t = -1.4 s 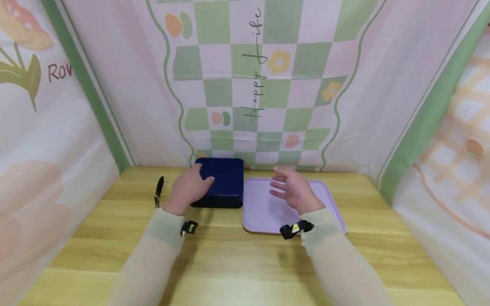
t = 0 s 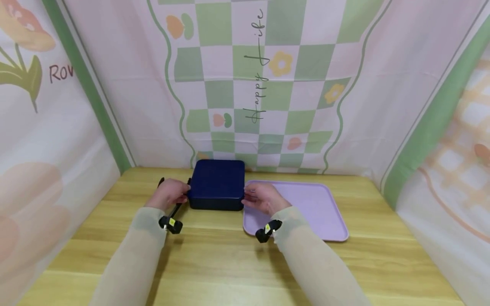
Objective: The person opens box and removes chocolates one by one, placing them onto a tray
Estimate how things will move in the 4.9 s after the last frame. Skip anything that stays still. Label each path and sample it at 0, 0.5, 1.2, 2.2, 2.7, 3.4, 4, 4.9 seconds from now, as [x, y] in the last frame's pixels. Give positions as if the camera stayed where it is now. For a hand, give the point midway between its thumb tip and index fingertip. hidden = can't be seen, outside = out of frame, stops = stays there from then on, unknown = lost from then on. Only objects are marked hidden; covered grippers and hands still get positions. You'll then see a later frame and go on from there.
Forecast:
navy blue box lid: [217, 178] [217, 179] [217, 178] [218, 178] [218, 178] [216, 202] [207, 227] [206, 257]
left hand: [200, 189] [198, 188] [198, 186] [199, 185] [200, 179] [196, 198] [186, 225] [183, 256]
right hand: [255, 188] [254, 190] [251, 191] [252, 191] [256, 192] [257, 209] [251, 227] [247, 264]

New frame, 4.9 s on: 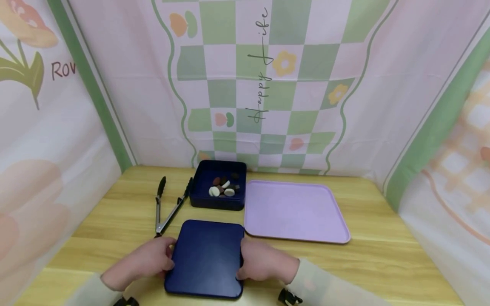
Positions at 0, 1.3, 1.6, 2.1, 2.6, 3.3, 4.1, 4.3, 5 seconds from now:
navy blue box lid: [207, 258] [210, 247] [211, 242] [211, 240] stops
left hand: [184, 255] [217, 276] [219, 267] [219, 264] stops
right hand: [248, 265] [239, 277] [240, 268] [240, 265] [240, 262] [294, 211] [326, 233] stops

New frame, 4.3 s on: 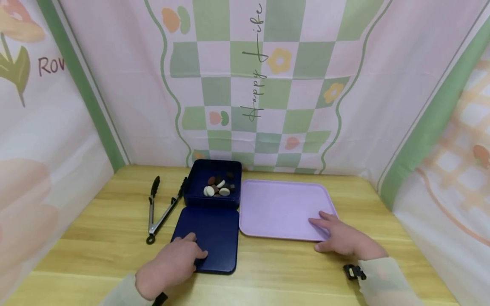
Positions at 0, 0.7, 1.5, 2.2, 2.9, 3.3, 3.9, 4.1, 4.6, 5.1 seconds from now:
metal tongs with black tips: [160, 212] [160, 212] [160, 212] [160, 211] [153, 199] [149, 192] [129, 187] [130, 185] [132, 183] [127, 182]
left hand: [211, 262] [213, 262] [162, 207] [164, 228] unknown

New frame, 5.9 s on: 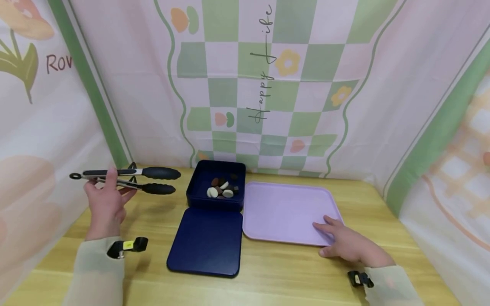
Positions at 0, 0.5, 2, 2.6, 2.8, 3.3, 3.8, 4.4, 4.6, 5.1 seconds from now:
metal tongs with black tips: [126, 178] [144, 166] [184, 172] [179, 173] [178, 172] [192, 161] [224, 163] [247, 169] [250, 169] [244, 167]
white oval chocolate: [214, 193] [214, 193] [215, 193] [219, 191] [222, 185] [237, 172] [256, 182] [256, 187] [255, 186] [252, 186]
left hand: [115, 170] [134, 156] [185, 161] [179, 162] [176, 162] [190, 151] [226, 152] [257, 162] [261, 164] [254, 158]

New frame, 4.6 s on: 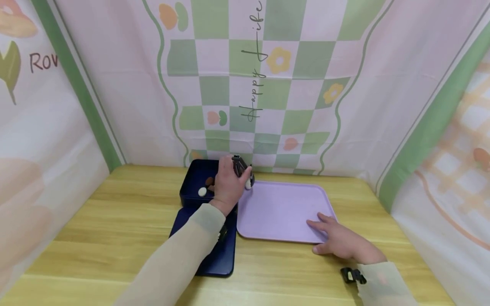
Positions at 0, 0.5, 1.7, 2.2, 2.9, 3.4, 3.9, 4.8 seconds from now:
metal tongs with black tips: [243, 168] [237, 166] [174, 160] [174, 163] [175, 167] [176, 169] [173, 171] [170, 167]
left hand: [254, 163] [247, 157] [176, 149] [177, 153] [179, 156] [180, 158] [177, 160] [171, 157]

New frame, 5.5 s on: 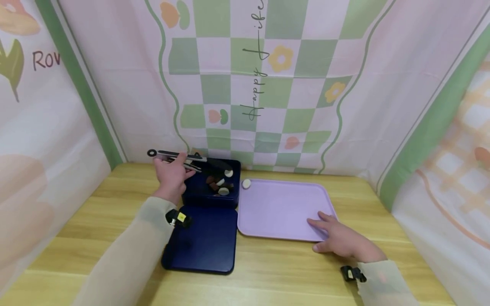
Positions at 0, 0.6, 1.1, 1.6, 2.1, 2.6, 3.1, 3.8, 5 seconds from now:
metal tongs with black tips: [188, 162] [227, 164] [245, 169] [248, 169] [248, 164] [223, 143] [190, 147] [183, 156] [184, 162]
white oval chocolate: [229, 173] [259, 179] [266, 185] stops
left hand: [188, 151] [227, 152] [246, 156] [251, 158] [250, 152] [220, 132] [190, 137] [184, 146] [185, 152]

